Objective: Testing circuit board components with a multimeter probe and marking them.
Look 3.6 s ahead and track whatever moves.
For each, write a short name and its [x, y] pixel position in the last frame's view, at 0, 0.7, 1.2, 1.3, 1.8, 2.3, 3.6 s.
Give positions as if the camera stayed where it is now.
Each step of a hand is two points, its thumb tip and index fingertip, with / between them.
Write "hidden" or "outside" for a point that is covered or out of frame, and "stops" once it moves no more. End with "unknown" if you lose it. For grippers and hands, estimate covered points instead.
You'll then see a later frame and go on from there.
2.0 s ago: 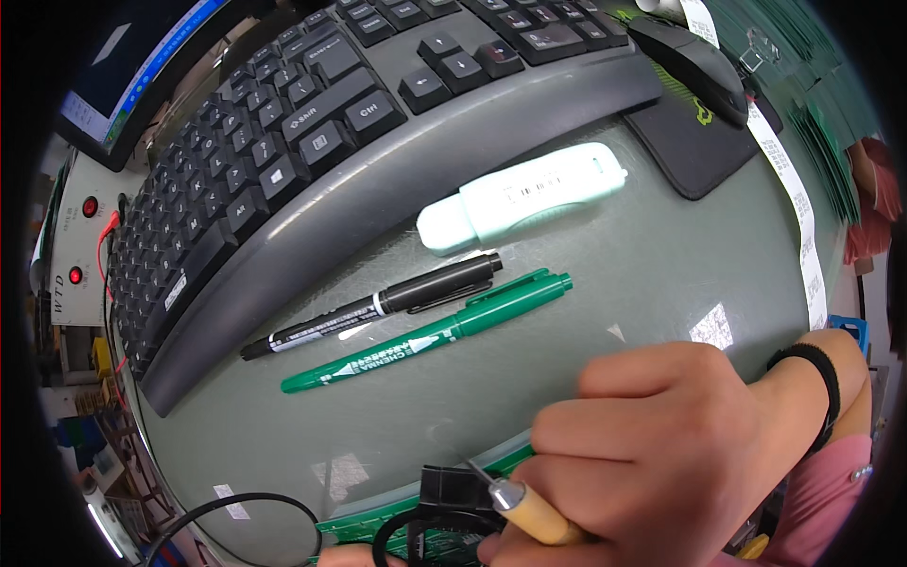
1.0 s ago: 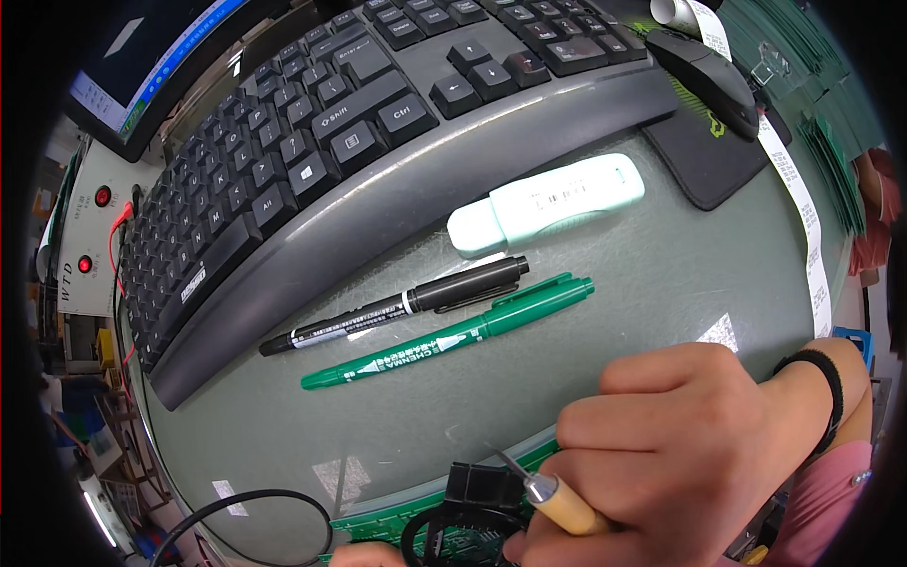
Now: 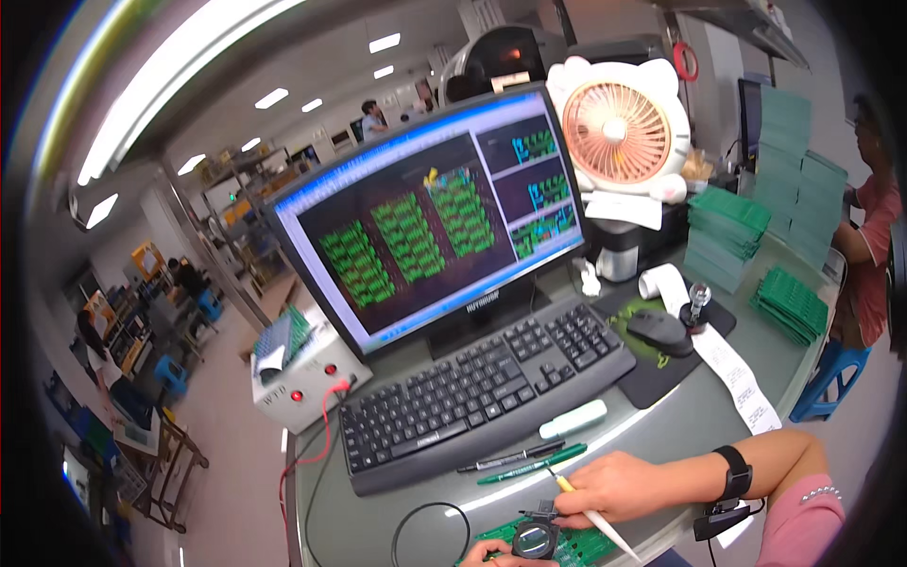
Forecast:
black folding magnifier: [534, 536] [533, 537] [579, 475] [580, 464] [576, 457] [542, 548] [534, 546]
white and yellow craft knife: [594, 515] [596, 516] [625, 464] [629, 457] [624, 453] [597, 520] [588, 518]
green circuit board: [556, 547] [550, 554] [543, 548] [544, 546] [541, 543] [540, 558] [543, 553]
right hand: [560, 527]/[578, 509] [564, 522]/[580, 505] [580, 470]/[598, 459] [580, 461]/[598, 454] [576, 457]/[576, 451] [577, 522]/[583, 513] [566, 527]/[576, 511]

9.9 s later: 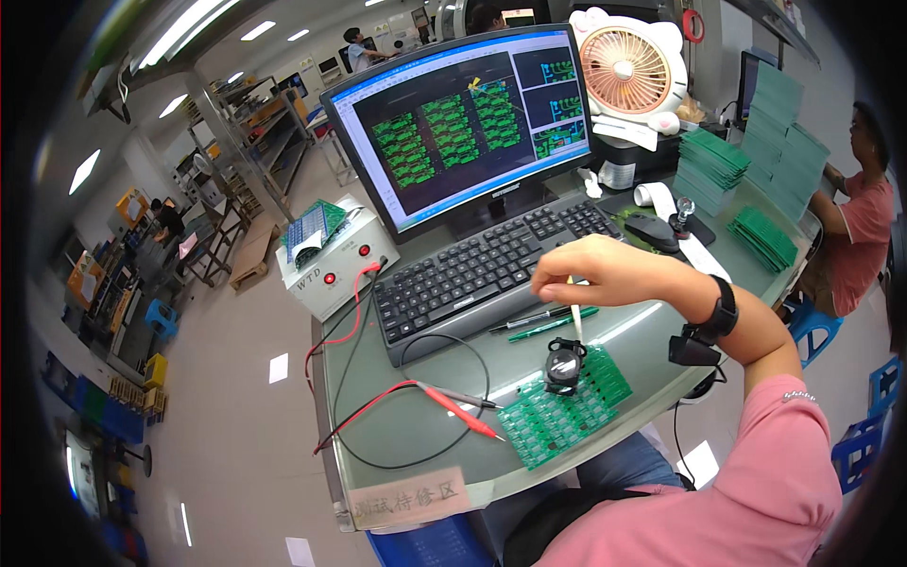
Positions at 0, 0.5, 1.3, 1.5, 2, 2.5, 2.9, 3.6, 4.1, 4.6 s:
black folding magnifier: [564, 364] [564, 364] [552, 364] [562, 347] [649, 299] stops
white and yellow craft knife: [577, 318] [570, 316] [577, 335] [591, 319] [676, 289] [650, 289] [588, 311] [631, 262] [639, 299] [632, 320]
red test probe: [458, 410] [463, 414] [410, 400] [386, 408] [356, 412] [395, 393] [402, 369] [484, 322] [488, 338] [503, 347]
grey test probe: [463, 397] [463, 397] [415, 395] [393, 407] [371, 403] [439, 398] [430, 374] [598, 306] [628, 315] [619, 314]
left hand: outside [459, 421]/[443, 395] [422, 401]/[393, 376] [397, 407]/[374, 386] [356, 397]/[360, 384] [430, 375]/[429, 385] [429, 353]/[429, 361] [513, 319]/[521, 335] [524, 339]/[519, 340] [541, 356]/[529, 350]
right hand: [551, 295]/[546, 289] [576, 303]/[569, 301] [573, 358]/[568, 338] [586, 336]/[589, 324] [661, 299]/[664, 290] [609, 293]/[594, 306] [551, 323]/[535, 293] [589, 276]/[597, 278] [610, 319]/[626, 319] [599, 335]/[606, 330]

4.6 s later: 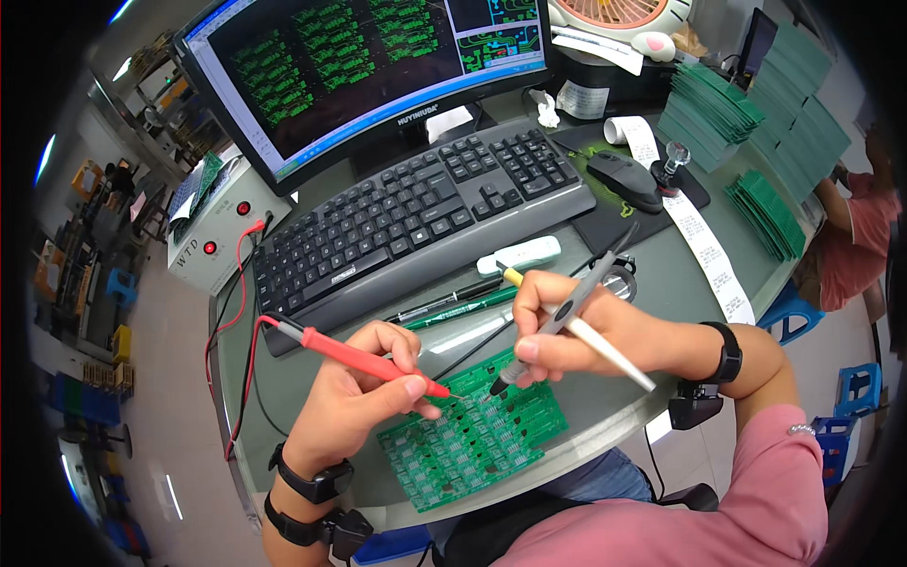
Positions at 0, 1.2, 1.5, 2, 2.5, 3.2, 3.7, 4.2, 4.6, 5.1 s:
white and yellow craft knife: [580, 327] [567, 328] [569, 330] [567, 330] [567, 327] [567, 332] [532, 356] [589, 395] [594, 408] [591, 404]
red test probe: [368, 361] [389, 383] [387, 390] [392, 411] [393, 414] [394, 414] [422, 409] [416, 483] stops
grey test probe: [558, 319] [556, 321] [560, 325] [561, 325] [565, 325] [567, 330] [478, 358] [407, 438] stops
left hand: [427, 378]/[410, 365] [445, 402]/[424, 393] [444, 407]/[425, 398] [446, 418]/[430, 409] [447, 420]/[430, 411] [450, 422]/[428, 412] [469, 431]/[475, 403] [452, 482]/[502, 483] [461, 479]/[505, 482] [459, 474]/[501, 479]
right hand: [518, 356]/[535, 340] [515, 349]/[541, 331] [517, 349]/[537, 334] [517, 356]/[537, 333] [518, 357]/[541, 334] [520, 363]/[543, 338] [481, 397]/[472, 345] [528, 411]/[510, 388] [531, 417]/[531, 399] [527, 410]/[530, 392]

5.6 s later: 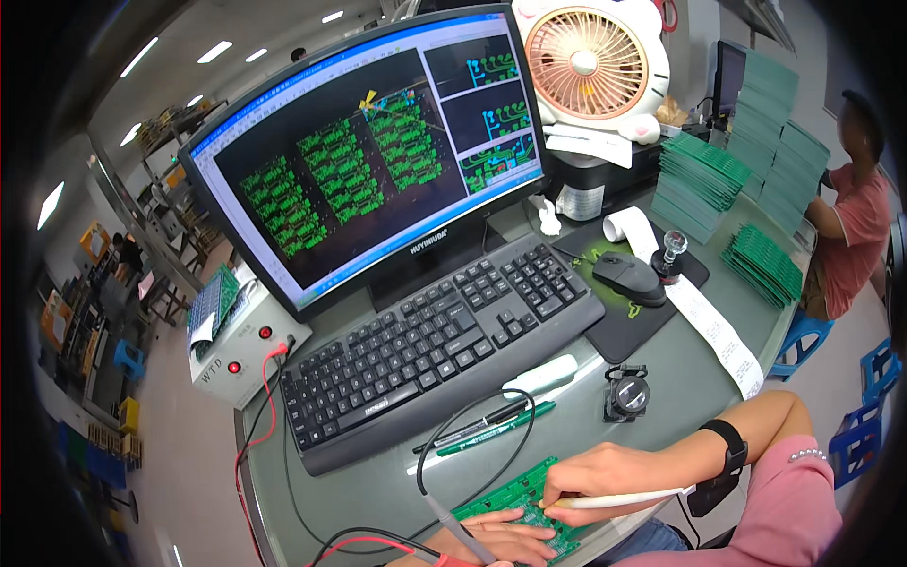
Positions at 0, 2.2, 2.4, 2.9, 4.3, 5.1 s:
white and yellow craft knife: [616, 499] [619, 509] [618, 515] [611, 534] [611, 534] [622, 488]
red test probe: [453, 563] outside stops

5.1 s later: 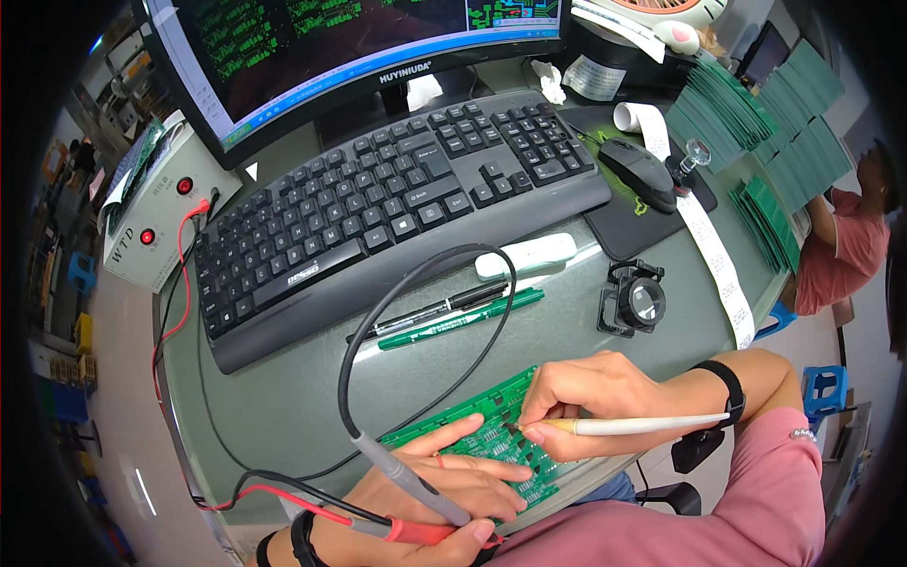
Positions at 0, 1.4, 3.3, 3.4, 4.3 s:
white and yellow craft knife: [624, 425] [620, 451] [602, 375] [599, 378] [599, 382]
red test probe: [434, 533] [439, 535] [362, 445] [360, 447] [369, 456]
grey test probe: [414, 483] [413, 492] [582, 329] [581, 336] [588, 343]
green circuit board: [485, 447] [484, 444] [484, 469] stops
left hand: [491, 531]/[517, 522] [496, 521]/[514, 518] [425, 439]/[393, 402] [429, 443]/[392, 404] [435, 452]/[398, 421]
right hand: [532, 435]/[538, 421] [539, 440]/[551, 428] [523, 385]/[550, 356] [524, 393]/[546, 363] [525, 399]/[552, 371]

